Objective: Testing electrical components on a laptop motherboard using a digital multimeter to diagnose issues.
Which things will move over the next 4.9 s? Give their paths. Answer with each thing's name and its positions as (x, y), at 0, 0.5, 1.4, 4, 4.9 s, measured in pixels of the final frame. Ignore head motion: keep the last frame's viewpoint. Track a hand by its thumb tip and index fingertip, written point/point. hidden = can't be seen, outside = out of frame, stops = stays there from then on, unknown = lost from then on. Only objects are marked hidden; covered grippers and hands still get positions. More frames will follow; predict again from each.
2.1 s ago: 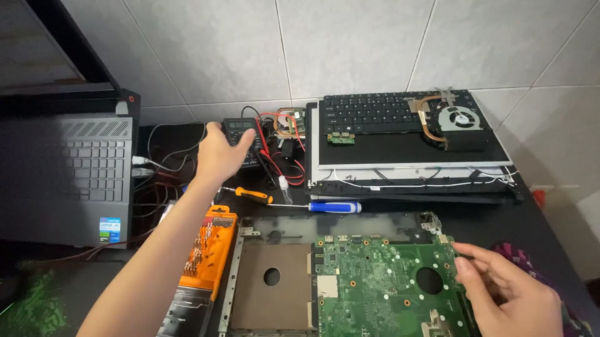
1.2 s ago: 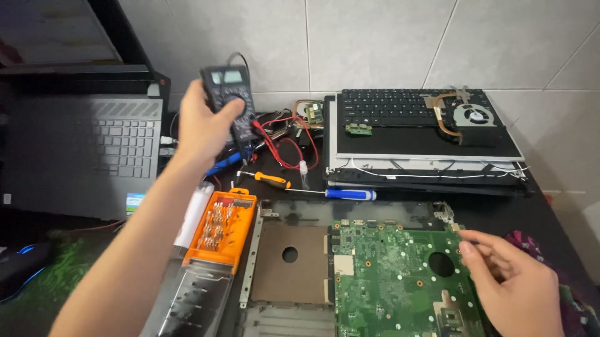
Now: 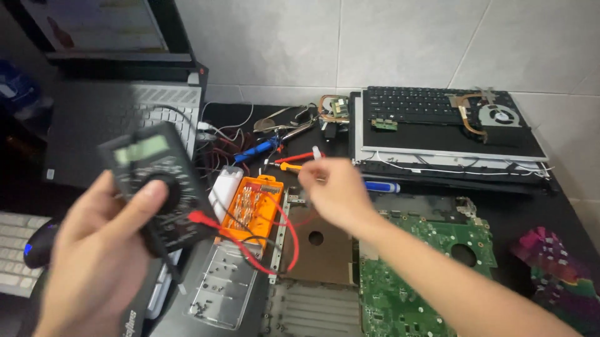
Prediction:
black digital multimeter: (159, 189) (226, 196) (313, 248) stops
red test probe with lead: (296, 157) (319, 136) (396, 229) (384, 234) (393, 220)
black test probe with lead: (164, 253) (225, 256) hidden (287, 281) (287, 281)
left hand: (157, 188)/(164, 157) (225, 195)/(227, 169) (300, 236)/(296, 217) (300, 230)/(310, 210) (276, 259)/(268, 271)
right hand: (302, 174)/(296, 173) (346, 99)/(324, 87) (448, 220)/(433, 198) (505, 225)/(488, 177) (389, 224)/(401, 251)

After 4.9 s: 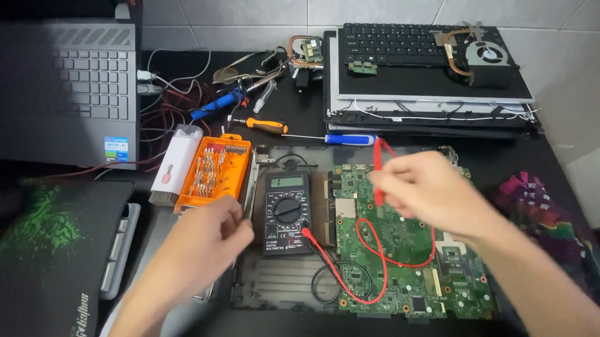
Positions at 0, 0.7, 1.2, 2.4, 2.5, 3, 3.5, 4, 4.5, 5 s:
black digital multimeter: (287, 212) (287, 212) (287, 212) (287, 212) (287, 212) (287, 212) (287, 212) (296, 182) (295, 189) (295, 189)
red test probe with lead: (378, 174) (519, 149) outside (443, 193) (445, 203) (442, 232) (437, 237) (434, 236) (438, 237) (435, 241)
black test probe with lead: (236, 264) (252, 239) (264, 218) (392, 286) (401, 290) (356, 236) (348, 259) (327, 228) (357, 244) (354, 260)
left hand: (247, 227)/(239, 240) (38, 173)/(35, 166) (287, 218)/(323, 187) outside (423, 303)/(435, 283) (375, 239)/(375, 239) (368, 252)/(370, 243) (348, 229)/(350, 221) (379, 243)/(379, 240) (372, 253)/(375, 249)

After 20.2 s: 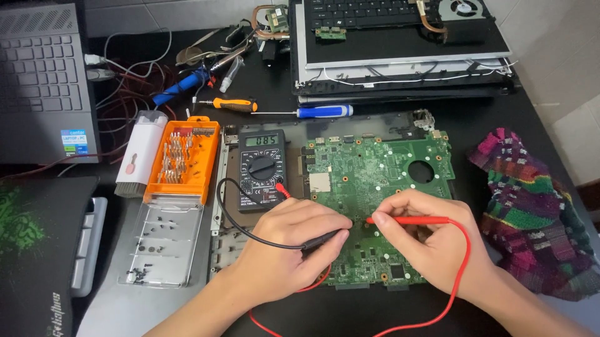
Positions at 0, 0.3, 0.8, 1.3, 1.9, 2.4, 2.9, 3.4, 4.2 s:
red test probe with lead: (407, 220) (409, 219) (407, 220) (407, 220) (408, 218) (396, 217) stops
black test probe with lead: (322, 240) (322, 240) (322, 240) (322, 240) (293, 215) (307, 225) stops
left hand: (345, 234)/(349, 230) (345, 235)/(349, 231) (346, 235)/(350, 231) (346, 235)/(350, 231) (318, 206)/(324, 207) (329, 221)/(330, 223) stops
right hand: (378, 217)/(377, 224) (379, 217)/(379, 225) (379, 217)/(377, 225) (378, 218)/(376, 225) (380, 217)/(377, 224) (373, 221)/(367, 211) stops

